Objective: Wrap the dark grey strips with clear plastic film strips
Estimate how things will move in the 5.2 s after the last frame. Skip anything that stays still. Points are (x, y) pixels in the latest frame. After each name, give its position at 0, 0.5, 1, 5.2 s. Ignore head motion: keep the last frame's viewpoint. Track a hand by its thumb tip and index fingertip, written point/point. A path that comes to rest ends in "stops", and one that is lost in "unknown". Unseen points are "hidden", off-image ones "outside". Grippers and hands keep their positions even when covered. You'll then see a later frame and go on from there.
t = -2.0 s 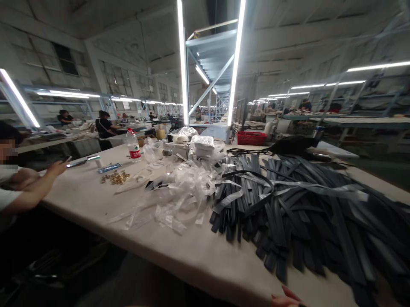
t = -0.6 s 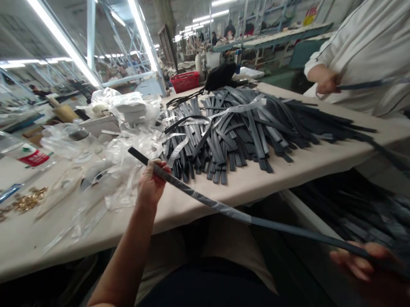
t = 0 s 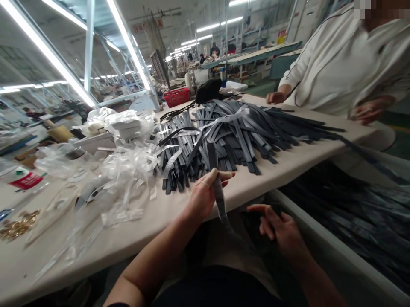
dark grey strip: (222, 211) (229, 225) (242, 203) hidden
clear plastic film sleeve: (222, 209) (235, 245) (248, 213) hidden
left hand: (215, 168)/(229, 175) (230, 182)/(235, 187) (235, 177)/(237, 180) (165, 172)/(162, 167)
right hand: (266, 206)/(253, 209) (223, 204)/(222, 216) unknown

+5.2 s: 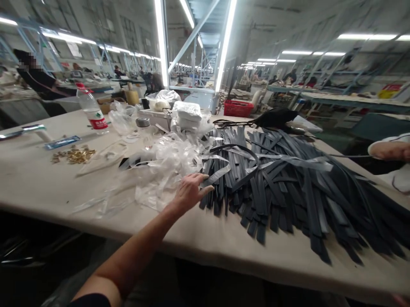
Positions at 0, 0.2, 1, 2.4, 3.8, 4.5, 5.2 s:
clear plastic film sleeve: (217, 176) (221, 174) (249, 253) (259, 219) (291, 246) (265, 260) (242, 235)
left hand: (214, 189)/(210, 179) (216, 187)/(213, 179) (234, 255)/(230, 262) (279, 254)/(272, 255) (272, 289)/(269, 286) outside unknown

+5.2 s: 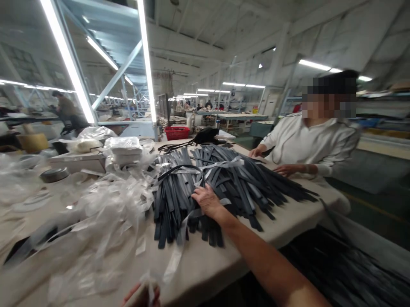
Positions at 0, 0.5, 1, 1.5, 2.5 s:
clear plastic film sleeve: (199, 250) (184, 242) (191, 250) (195, 258) (195, 269)
dark grey strip: (200, 175) (222, 214) outside outside outside

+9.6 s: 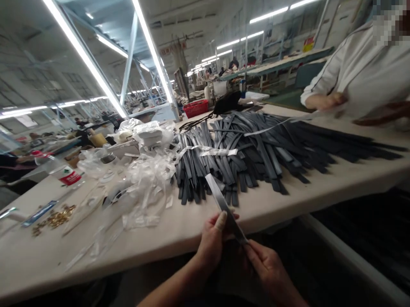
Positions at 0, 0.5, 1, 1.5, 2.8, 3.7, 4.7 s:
clear plastic film sleeve: (222, 205) (218, 194) (207, 209) (216, 199) (227, 218) (248, 248) (248, 245)
dark grey strip: (236, 229) (231, 220) (229, 225) (232, 226) (230, 223) (230, 212) (242, 206)
left hand: (228, 214)/(235, 218) (238, 226)/(243, 227) (231, 222)/(236, 225) (229, 218)/(234, 219) (224, 211)/(227, 206) (241, 229)/(243, 225) (249, 245)/(256, 259)
right hand: (242, 244)/(240, 258) (239, 238)/(235, 246) (238, 238)/(238, 254) (237, 240)/(238, 257) (234, 233)/(233, 247) (225, 207)/(221, 219) (230, 168)/(228, 183)

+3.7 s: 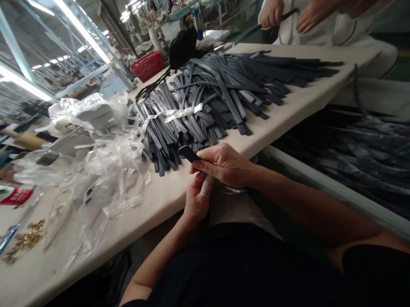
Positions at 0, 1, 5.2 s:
dark grey strip: (200, 164) (206, 153) hidden
left hand: (213, 175)/(216, 172) (221, 185)/(229, 193) (172, 192)/(175, 189)
right hand: (189, 161)/(192, 173) (180, 114)/(186, 135) (163, 170)/(165, 163)

